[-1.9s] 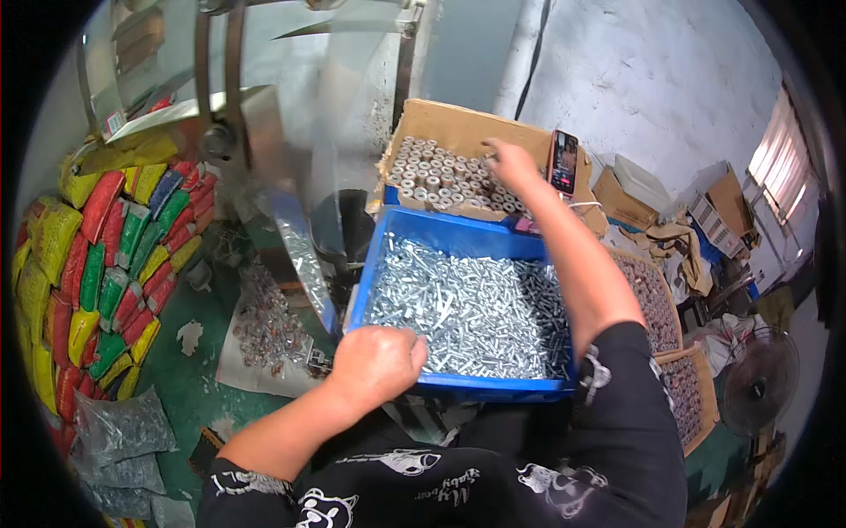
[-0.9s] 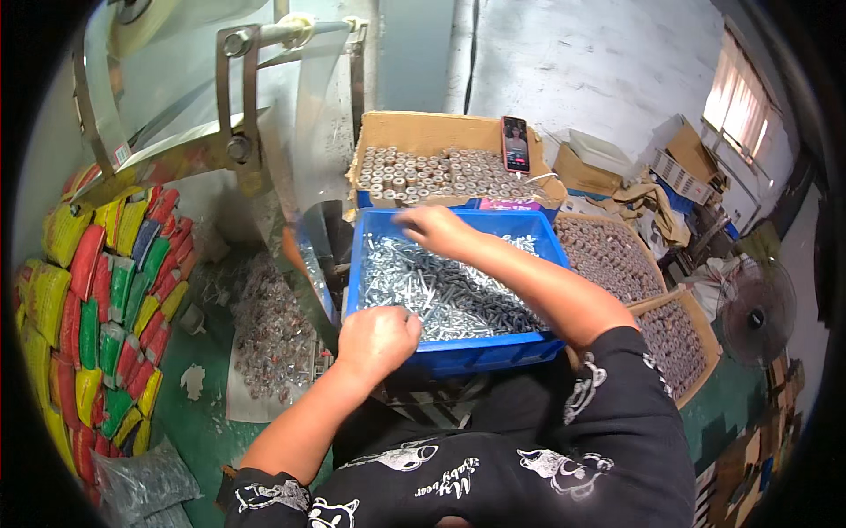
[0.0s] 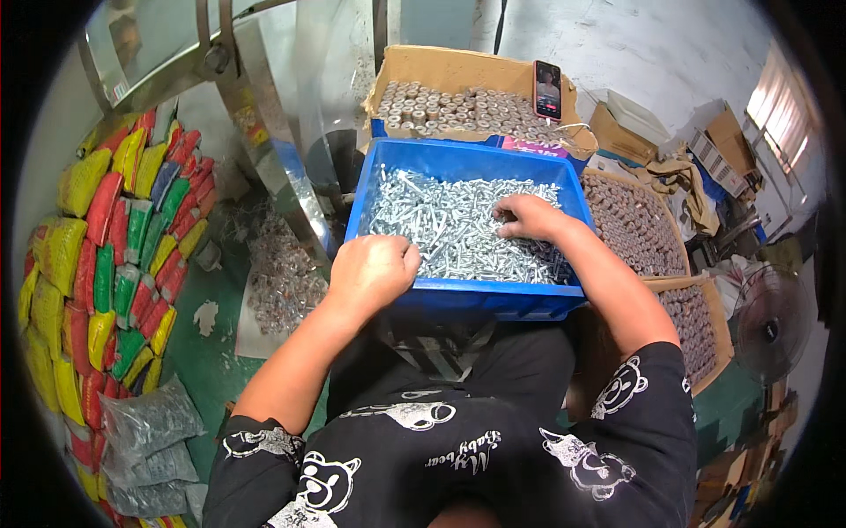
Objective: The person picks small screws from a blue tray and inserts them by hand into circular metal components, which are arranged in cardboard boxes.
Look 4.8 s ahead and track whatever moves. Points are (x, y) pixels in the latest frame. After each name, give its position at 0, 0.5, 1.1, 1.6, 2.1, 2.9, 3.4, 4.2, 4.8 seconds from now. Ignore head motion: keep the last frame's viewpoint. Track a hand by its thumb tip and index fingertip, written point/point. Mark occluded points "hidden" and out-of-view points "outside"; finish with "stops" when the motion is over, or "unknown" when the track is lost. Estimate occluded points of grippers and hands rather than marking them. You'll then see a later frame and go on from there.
bunch of small silver screws: (505, 216) (514, 225) (535, 187) hidden hidden hidden hidden hidden hidden
round metal ring: hidden hidden hidden hidden hidden (622, 310) (642, 236) (472, 94) (356, 119)
left hand: (414, 247)/(398, 259) (421, 251)/(404, 265) (423, 254)/(407, 268) (420, 259)/(414, 267) (438, 256)/(433, 262) (406, 246)/(383, 262) (399, 247)/(377, 263) (417, 255)/(399, 271) (418, 255)/(402, 271)
right hand: (503, 230)/(499, 220) (512, 236)/(510, 225) (533, 168)/(523, 169) (477, 204)/(482, 192) (393, 125)/(392, 120) (621, 310)/(631, 295) (645, 227)/(641, 231) (465, 100)/(472, 102) (352, 128)/(367, 124)

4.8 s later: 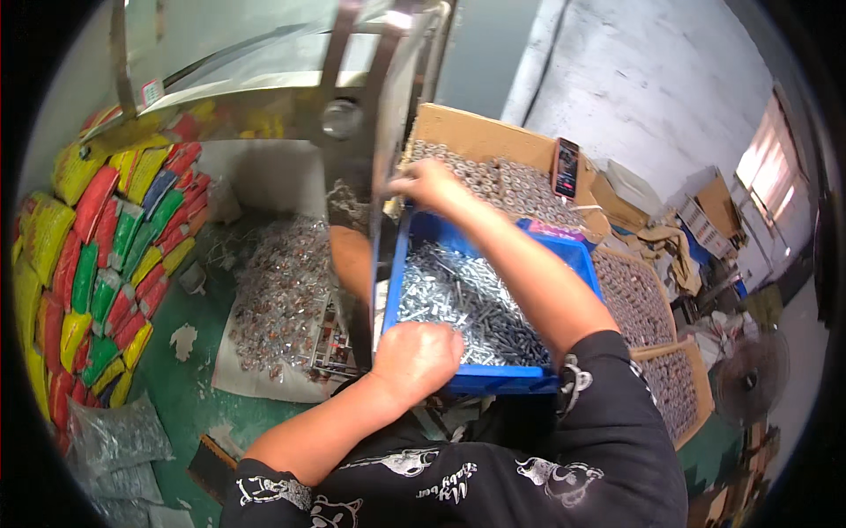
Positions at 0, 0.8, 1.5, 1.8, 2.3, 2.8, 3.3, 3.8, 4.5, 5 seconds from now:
left hand: (463, 336)/(442, 348) (451, 328)/(432, 338) (460, 186)/(440, 179) (452, 199)/(425, 181) (452, 208)/(428, 196) (455, 208)/(431, 187) (456, 205)/(433, 190) (461, 208)/(438, 181) (457, 210)/(449, 195) (465, 185)/(463, 174)
right hand: (397, 187)/(409, 184) (522, 318)/(517, 294) (523, 301)/(516, 301) (522, 305)/(517, 304) (525, 307)/(519, 306) (524, 306)/(519, 305) (522, 306)/(519, 303) (526, 309)/(522, 307) stops

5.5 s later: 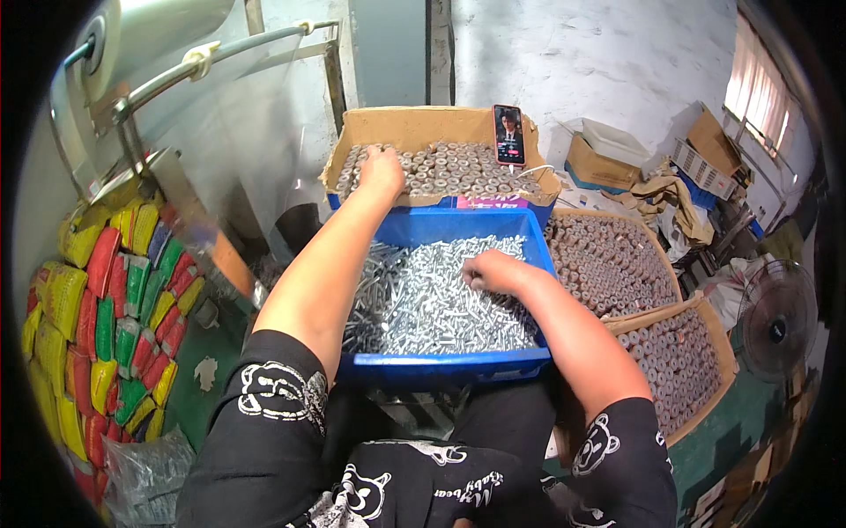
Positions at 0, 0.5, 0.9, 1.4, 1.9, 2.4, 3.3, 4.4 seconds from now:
bunch of small silver screws: (471, 275) (481, 244) (406, 240) (326, 201) hidden hidden hidden hidden
round metal ring: hidden hidden hidden hidden hidden (604, 363) (629, 356) hidden
left hand: (394, 171)/(388, 159) (365, 305)/(363, 295) (365, 323)/(358, 329) (367, 320)/(358, 331) (360, 326)/(349, 334) (352, 318)/(335, 330) (351, 322)/(340, 331) (366, 327)/(354, 340)
right hand: (475, 286)/(471, 281) (467, 226)/(462, 230) (409, 245)/(414, 246) (318, 208)/(329, 211) (546, 263)/(540, 256) (595, 379)/(597, 359) (633, 354)/(632, 341) (413, 169)/(423, 165)

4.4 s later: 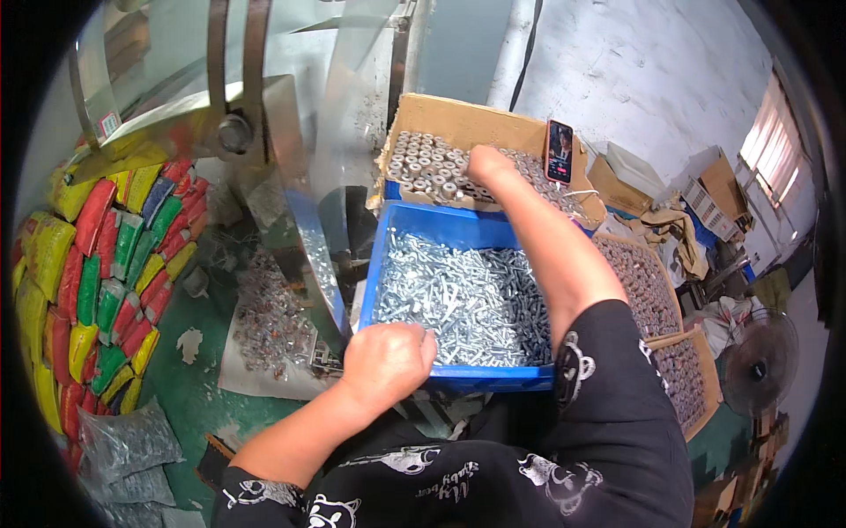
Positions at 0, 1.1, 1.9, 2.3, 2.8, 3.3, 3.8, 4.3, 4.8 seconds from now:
round metal ring: hidden hidden hidden hidden hidden hidden (629, 398) (615, 276) hidden
left hand: (430, 336)/(413, 348) (423, 326)/(409, 337) (426, 326)/(409, 339) (436, 329)/(421, 341) (442, 341)/(438, 342) (412, 327)/(399, 334) (414, 320)/(391, 331) (415, 325)/(396, 336) (408, 333)/(392, 345)
right hand: (468, 169)/(475, 166) (512, 320)/(497, 286) (537, 238)/(530, 243) (459, 257)/(460, 256) (407, 194)/(414, 203) (608, 291)/(601, 284) (622, 418)/(627, 397) (611, 280)/(611, 268) (569, 260)/(574, 254)

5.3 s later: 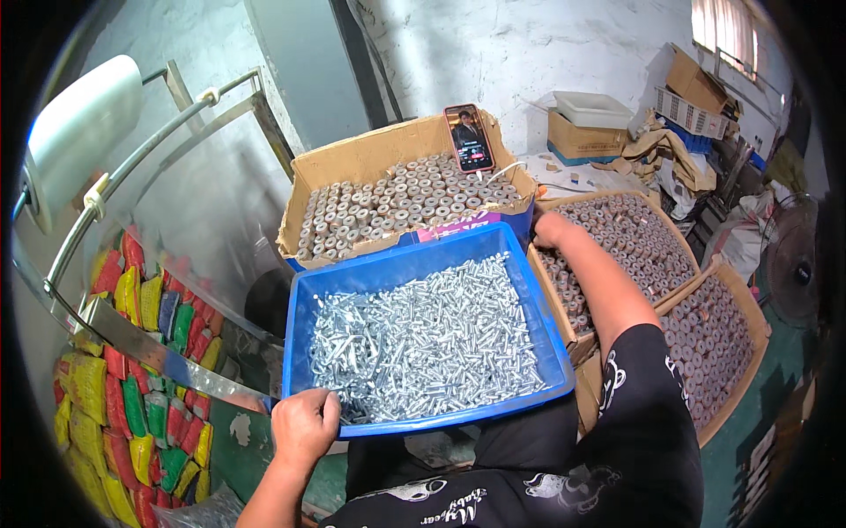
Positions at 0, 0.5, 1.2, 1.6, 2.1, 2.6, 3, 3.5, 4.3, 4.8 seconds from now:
small stack of metal rings: hidden hidden hidden hidden (590, 237) (416, 170) (347, 220) (278, 277) hidden hidden
bunch of small silver screws: hidden hidden hidden hidden hidden hidden hidden hidden (469, 315) (473, 296)
left hand: (332, 395)/(324, 408) (330, 395)/(320, 410) (331, 394)/(323, 406) (332, 393)/(323, 407) (337, 392)/(330, 404) (345, 394)/(339, 408) (353, 395)/(346, 409) (347, 390)/(344, 400) stops
right hand: (537, 243)/(541, 232) (538, 245)/(539, 238) (545, 245)/(542, 238) (570, 249)/(556, 235) (583, 243)/(591, 209) (403, 164)/(405, 168) (383, 206)/(386, 203) (274, 293)/(285, 278) (473, 333)/(466, 316) (471, 300)/(469, 300)

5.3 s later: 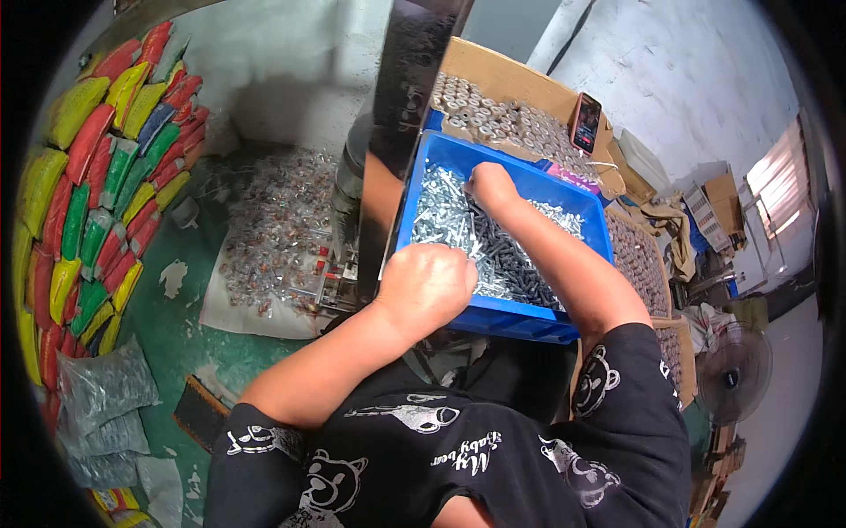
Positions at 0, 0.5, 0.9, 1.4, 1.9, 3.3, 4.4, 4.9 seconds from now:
bunch of small silver screws: (498, 186) (430, 127) hidden hidden hidden hidden hidden hidden
round metal ring: hidden hidden hidden (621, 368) (640, 326) (633, 198) hidden hidden
left hand: (472, 264)/(452, 274) (470, 263)/(447, 274) (463, 267)/(443, 273) (442, 246)/(414, 256) (442, 253)/(415, 263) (469, 264)/(446, 274) stops
right hand: (466, 186)/(473, 186) (425, 126)/(429, 138) (550, 195)/(538, 187) (619, 378)/(623, 364) (648, 313)/(641, 309) (634, 192)/(633, 191) (473, 106)/(475, 103) (474, 114)/(473, 114)

